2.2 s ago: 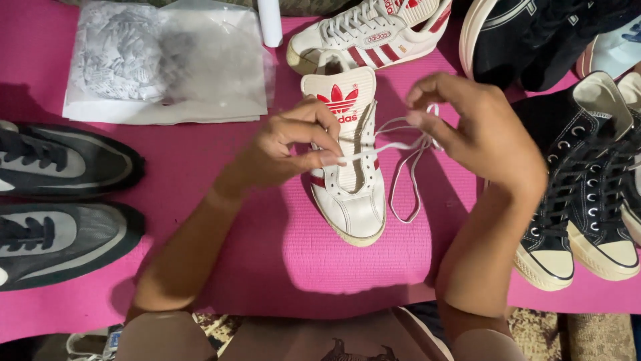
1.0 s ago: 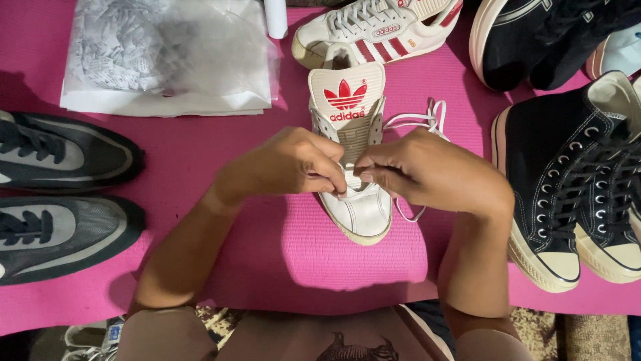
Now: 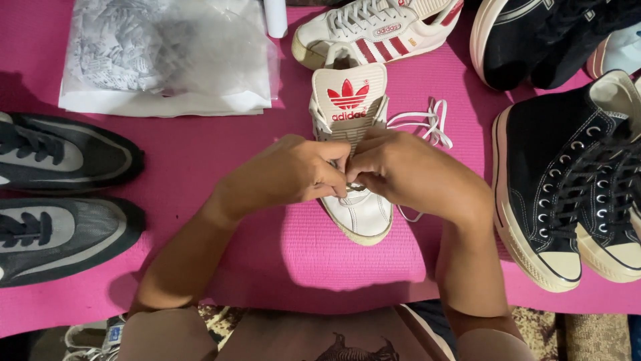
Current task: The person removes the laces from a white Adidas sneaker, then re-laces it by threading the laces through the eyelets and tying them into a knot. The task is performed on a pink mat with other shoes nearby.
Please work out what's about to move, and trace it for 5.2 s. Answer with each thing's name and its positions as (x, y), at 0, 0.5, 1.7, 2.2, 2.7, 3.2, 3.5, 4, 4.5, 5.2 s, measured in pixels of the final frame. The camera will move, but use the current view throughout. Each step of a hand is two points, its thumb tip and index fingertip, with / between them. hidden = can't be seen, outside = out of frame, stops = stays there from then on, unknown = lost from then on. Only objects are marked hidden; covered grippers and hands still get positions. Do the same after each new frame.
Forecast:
white shoelace: (413, 138) (415, 139) (426, 148) (424, 148) (400, 177) (400, 168) (401, 167) (393, 182) (395, 184) (388, 184)
left hand: (344, 196)/(341, 197) (343, 193)/(341, 195) (325, 114)/(325, 101) (311, 94)/(304, 103) (287, 85)/(283, 65) (325, 121)/(341, 125) (336, 151)/(348, 157) (358, 198)/(335, 195) (355, 202)/(350, 202) (347, 198)/(345, 197)
right hand: (357, 186)/(344, 185) (347, 191)/(338, 191) (344, 73)/(347, 84) (345, 85)/(334, 73) (350, 102)/(349, 96) (356, 186)/(350, 184) (357, 192)/(353, 190) (365, 200)/(376, 199) (364, 213)/(363, 205) (394, 181)/(389, 189)

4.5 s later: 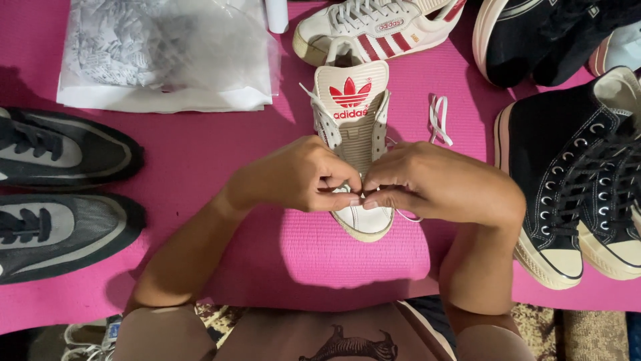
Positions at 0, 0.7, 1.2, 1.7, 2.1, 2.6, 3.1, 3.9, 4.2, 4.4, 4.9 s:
white shoelace: (399, 183) (392, 183) (393, 180) (393, 175) (376, 177) (373, 161) (365, 171) (353, 164) (347, 164) (352, 163) (347, 152)
left hand: (358, 201)/(353, 201) (351, 196)/(348, 195) (340, 195)/(328, 201) (352, 188)/(339, 191) (340, 187)/(351, 176) (305, 168)/(288, 178) (359, 174)/(350, 177) (345, 163)/(334, 171) (346, 171)/(328, 179) (328, 171)/(314, 178) (334, 144)/(336, 121)
right hand: (367, 212)/(367, 204) (398, 180)/(392, 187) (385, 184)/(390, 189) (368, 183)/(382, 188) (381, 180)/(387, 189) (407, 164)/(414, 178) (367, 176)/(371, 181) (358, 166)/(348, 156) (346, 165)/(361, 184) (383, 164)/(397, 185) (392, 157)/(401, 176)

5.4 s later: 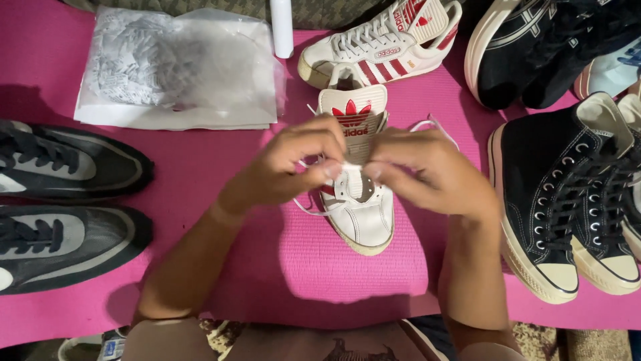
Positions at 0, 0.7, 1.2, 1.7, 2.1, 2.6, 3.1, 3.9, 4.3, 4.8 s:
white shoelace: (348, 167) (355, 166) (354, 160) (349, 159) (345, 160) (330, 158) (341, 160) (320, 139) (321, 158) (305, 135)
left hand: (337, 171)/(336, 178) (355, 173)/(357, 160) (345, 165)/(341, 173) (335, 161)/(337, 170) (335, 161)/(331, 171) (338, 150)/(333, 160) (352, 161)/(341, 164) (276, 100)/(287, 91) (346, 155)/(344, 165) (251, 86)/(257, 111)
right hand: (370, 168)/(378, 185) (361, 168)/(372, 182) (374, 156)/(374, 169) (381, 157)/(379, 143) (394, 161)/(387, 143) (459, 81)/(449, 82) (352, 161)/(357, 163) (407, 142)/(406, 156) (351, 162)/(363, 170) (426, 119)/(430, 140)

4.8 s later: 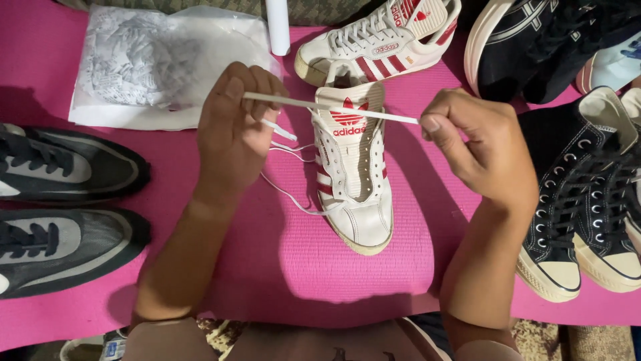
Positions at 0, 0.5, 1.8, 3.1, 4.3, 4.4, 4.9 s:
white shoelace: (301, 135) (318, 161) (312, 184) (289, 188) stops
left hand: (245, 87)/(251, 112) (346, 157)/(345, 162) (285, 237)/(290, 242) (370, 192)/(364, 193) (367, 193)/(356, 198) (368, 192)/(356, 195) (364, 190)/(362, 195)
right hand: (424, 117)/(428, 139) (360, 154)/(371, 163) (411, 197)/(390, 203) (399, 201)/(377, 203) (384, 203)/(373, 208) (386, 194)/(373, 199) (381, 173)/(367, 176)

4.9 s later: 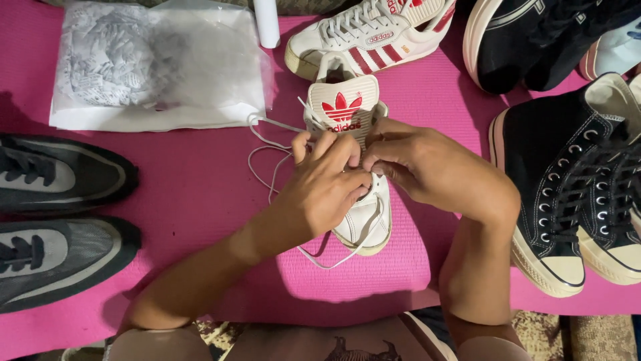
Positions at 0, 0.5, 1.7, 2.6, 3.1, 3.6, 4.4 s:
white shoelace: (283, 187) (306, 191) (300, 186) (300, 184) (297, 182) (306, 185) (300, 185)
left hand: (360, 187)/(358, 193) (344, 149)/(340, 147) (310, 106)/(309, 98) (288, 97)/(291, 97) (300, 100)/(299, 95) (317, 113)/(313, 105) (321, 121)/(315, 110)
right hand: (376, 171)/(362, 174) (378, 178)/(371, 179) (383, 77)/(381, 89) (409, 82)/(394, 73) (391, 100)/(387, 95) (352, 120)/(360, 97) (332, 132)/(338, 125)

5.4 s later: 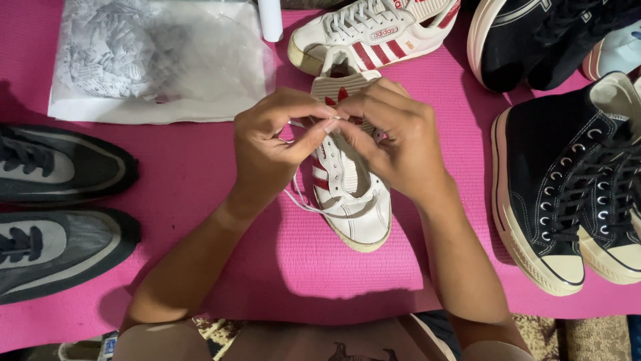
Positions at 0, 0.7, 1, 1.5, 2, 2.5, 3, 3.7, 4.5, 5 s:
white Adidas sneaker with red stripes and open eyelets: (351, 160) (349, 160) (351, 161) (359, 167) (360, 167) (361, 169) (361, 167) (360, 168) (366, 171) (368, 170)
white shoelace: (306, 178) (317, 181) (320, 183) (317, 174) (307, 177) (302, 176) (302, 176) (300, 177) (338, 173) (372, 144)
left hand: (338, 120)/(330, 112) (338, 126)/(336, 85) (342, 125)/(339, 80) (363, 147)/(355, 93) (359, 134)/(361, 89) (359, 135)/(367, 100) (362, 140)/(366, 105) (358, 142)/(355, 94) (360, 147)/(372, 124) (365, 175)/(358, 119)
right hand: (331, 125)/(335, 116) (367, 82)/(373, 83) (361, 69)/(364, 69) (372, 89)/(375, 83) (392, 96)/(389, 90) (387, 113)/(380, 116) (377, 120)/(372, 117) (370, 123)/(371, 117) (410, 84)/(419, 91) (437, 58)/(445, 64)

